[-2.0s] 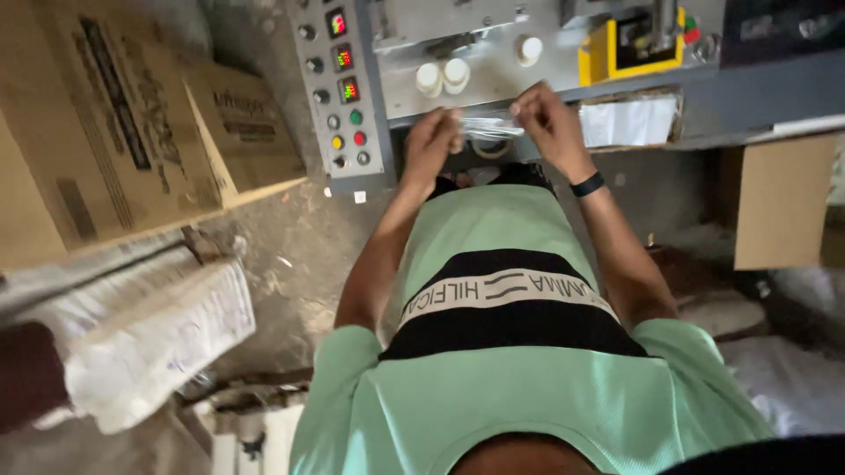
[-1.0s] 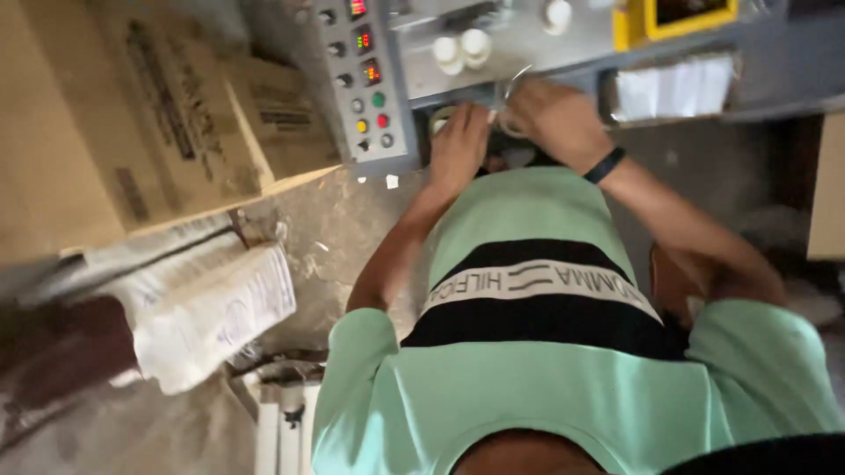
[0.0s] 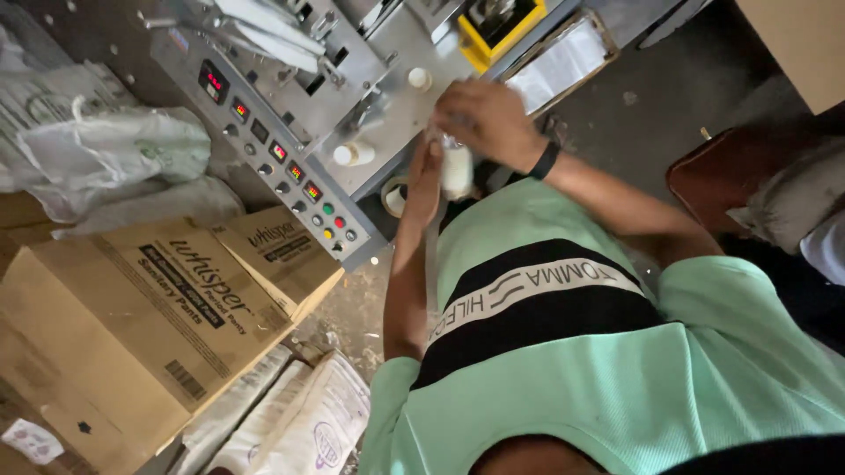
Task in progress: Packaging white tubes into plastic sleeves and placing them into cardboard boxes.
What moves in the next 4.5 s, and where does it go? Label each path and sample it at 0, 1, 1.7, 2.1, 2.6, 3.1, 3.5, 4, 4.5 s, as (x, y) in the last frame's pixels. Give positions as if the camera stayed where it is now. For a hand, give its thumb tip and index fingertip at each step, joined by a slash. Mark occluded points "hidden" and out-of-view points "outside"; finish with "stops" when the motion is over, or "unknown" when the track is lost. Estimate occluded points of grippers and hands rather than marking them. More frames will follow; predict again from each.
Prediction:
tall stack of white paper cups: (351, 154) (351, 154) (351, 154) (386, 111) (387, 1) outside outside hidden hidden
short stack of white paper cups: (419, 79) (419, 79) (419, 79) (417, 79) (613, 45) (567, 3) (553, 6) (553, 6) hidden
left hand: (437, 153)/(439, 139) (536, 141)/(529, 141) (359, 148)/(323, 167) (401, 113)/(371, 104) (405, 20)/(381, 7) (469, 102)/(436, 100) (628, 68)/(623, 66) (783, 8)/(774, 5) outside
right hand: (441, 139)/(439, 128) (718, 101)/(728, 90) (530, 120)/(514, 112) (434, 95)/(403, 82) (595, 45)/(603, 33) (571, 14)/outside (716, 92)/(715, 88) (841, 131)/(835, 136) outside

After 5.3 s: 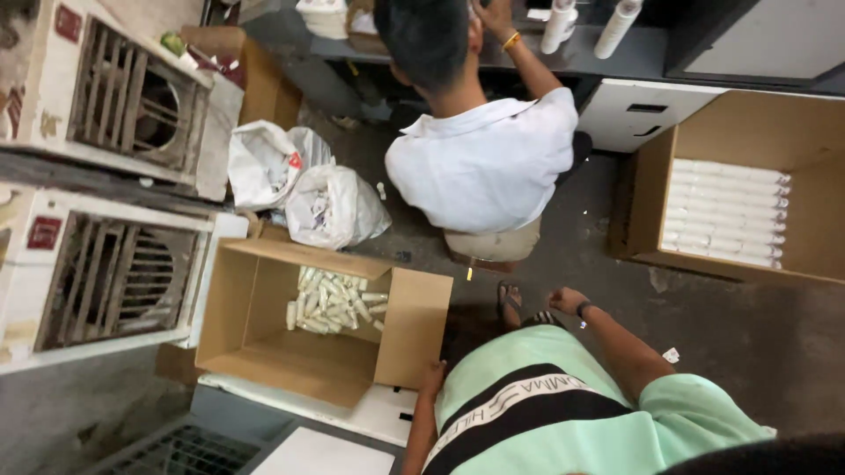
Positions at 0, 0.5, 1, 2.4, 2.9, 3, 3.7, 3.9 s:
left hand: (449, 351)/(449, 361) (480, 342)/(478, 342) (529, 313)/(519, 318) outside outside outside outside outside
right hand: (547, 305)/(549, 300) (570, 301)/(567, 298) (621, 353)/(620, 353) outside outside outside outside outside

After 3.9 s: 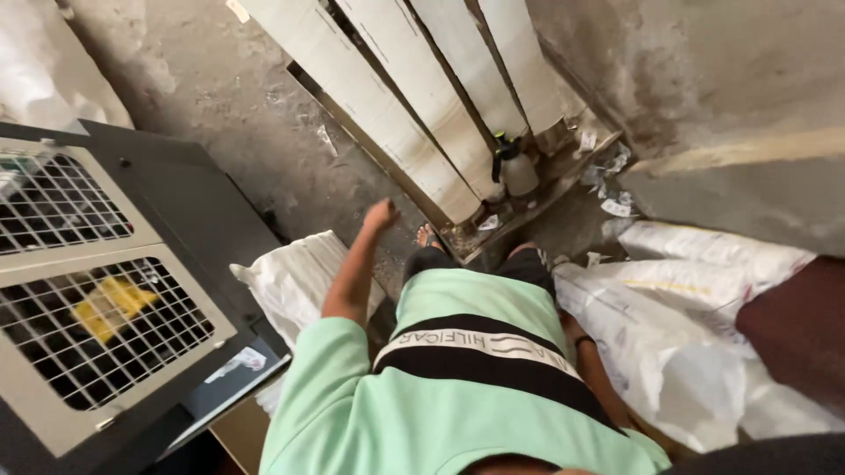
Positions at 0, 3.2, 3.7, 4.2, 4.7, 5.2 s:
thick stack of printed paper cup blanks: hidden hidden hidden outside (495, 128) (536, 310)
right hand: (547, 314)/(547, 303) outside unknown

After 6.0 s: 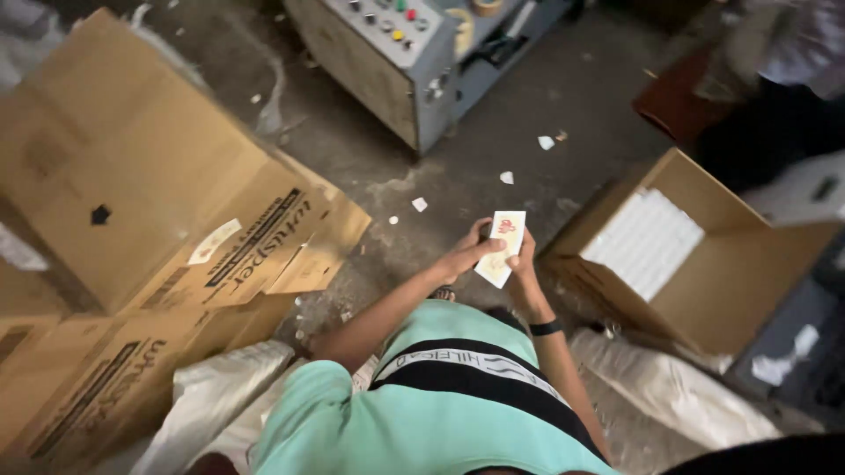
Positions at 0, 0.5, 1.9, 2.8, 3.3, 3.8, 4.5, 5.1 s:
thick stack of printed paper cup blanks: (502, 247) (489, 98) outside outside stops
left hand: (502, 244)/(497, 221) (444, 102)/(451, 108) outside outside outside outside outside outside
right hand: (515, 255)/(516, 224) (499, 91)/(489, 85) outside outside outside outside outside outside

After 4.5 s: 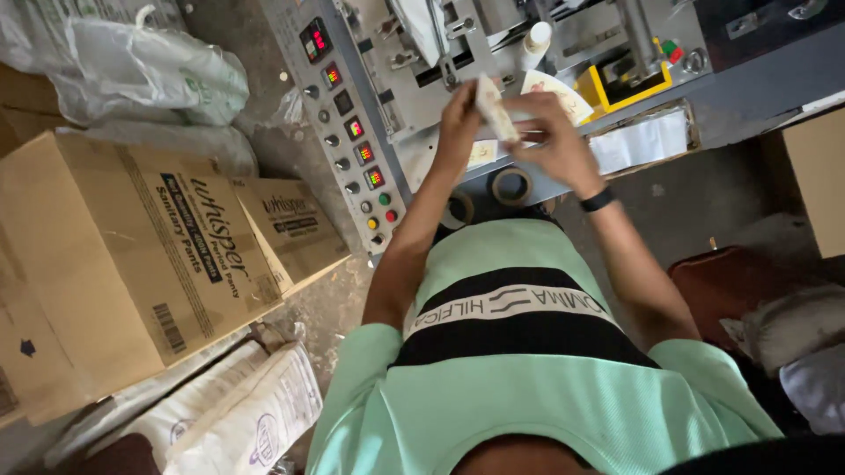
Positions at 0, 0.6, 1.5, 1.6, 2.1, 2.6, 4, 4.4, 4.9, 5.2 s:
left hand: (486, 107)/(486, 90) (408, 85)/(440, 109) (505, 111)/(503, 92) (477, 87)/(488, 88) (413, 81)/(454, 106) (469, 169)/(473, 151) (463, 168)/(469, 148) (479, 157)/(473, 121) (405, 75)/(440, 108) (420, 113)/(444, 120)
right hand: (512, 145)/(512, 102) (469, 153)/(473, 139) (530, 139)/(536, 96) (502, 156)/(500, 111) (486, 145)/(489, 132) (543, 129)/(549, 106) (510, 147)/(503, 130) (563, 110)/(571, 80) (470, 157)/(461, 135) (474, 155)/(470, 134)

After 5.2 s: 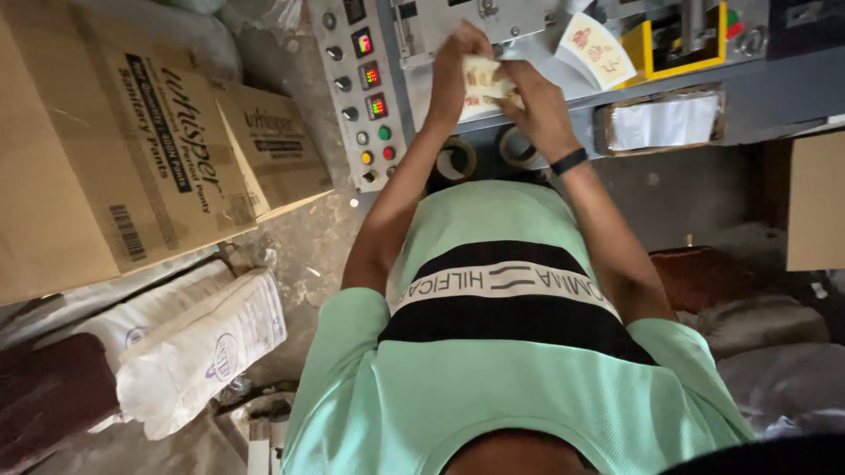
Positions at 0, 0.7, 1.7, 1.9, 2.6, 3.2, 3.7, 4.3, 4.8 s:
left hand: (452, 37)/(477, 52) (517, 92)/(521, 54) (482, 109)/(490, 85) (476, 105)/(489, 77) outside/(466, 21) (479, 103)/(492, 78) (514, 17)/(523, 15) outside/(476, 19) (484, 95)/(491, 69)
right hand: (501, 102)/(503, 76) (594, 75)/(616, 38) (533, 96)/(539, 63) (592, 79)/(605, 40) (503, 99)/(497, 68) (574, 80)/(583, 46) (515, 107)/(530, 53) (489, 80)/(505, 56) (603, 67)/(623, 35)

